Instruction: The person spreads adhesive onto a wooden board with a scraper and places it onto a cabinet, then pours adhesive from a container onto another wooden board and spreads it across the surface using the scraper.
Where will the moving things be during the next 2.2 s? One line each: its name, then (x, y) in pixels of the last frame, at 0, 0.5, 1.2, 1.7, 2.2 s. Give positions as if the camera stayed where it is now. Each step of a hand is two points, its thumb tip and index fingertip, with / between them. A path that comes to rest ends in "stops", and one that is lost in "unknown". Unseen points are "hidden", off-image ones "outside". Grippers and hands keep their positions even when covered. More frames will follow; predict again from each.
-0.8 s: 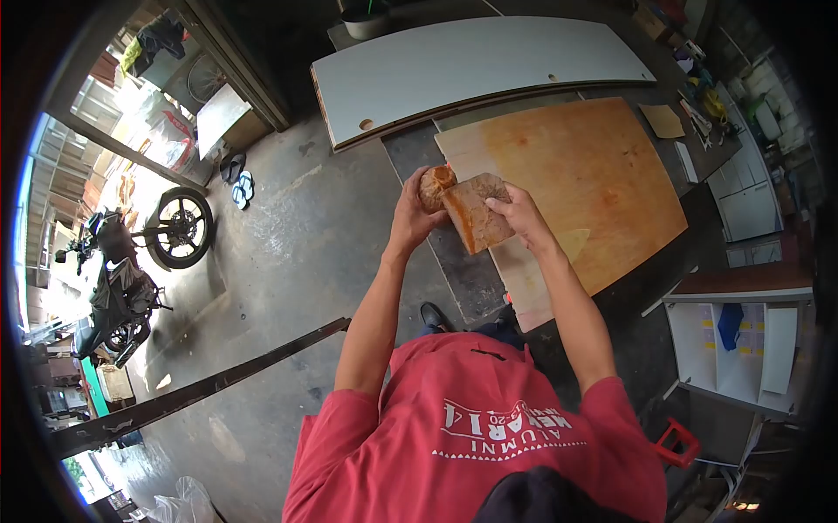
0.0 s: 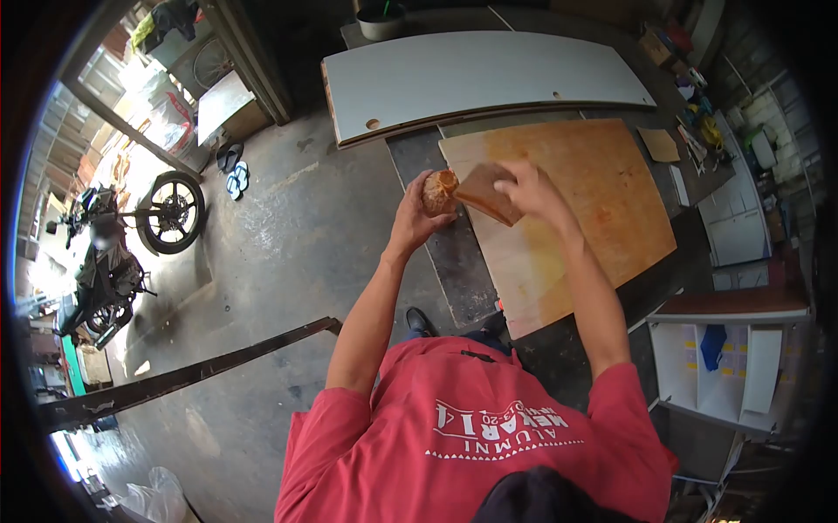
flat brown scraper: (490, 194) (483, 220) (487, 249) (529, 263) (570, 261)
left hand: (453, 217)/(431, 174) (450, 216)/(430, 172) (448, 198)/(425, 169) (449, 211)/(424, 176) (467, 199)/(446, 160)
right hand: (499, 183)/(494, 172) (479, 242)/(464, 223) (487, 267)/(477, 249) (544, 267)/(538, 247) (582, 265)/(581, 252)

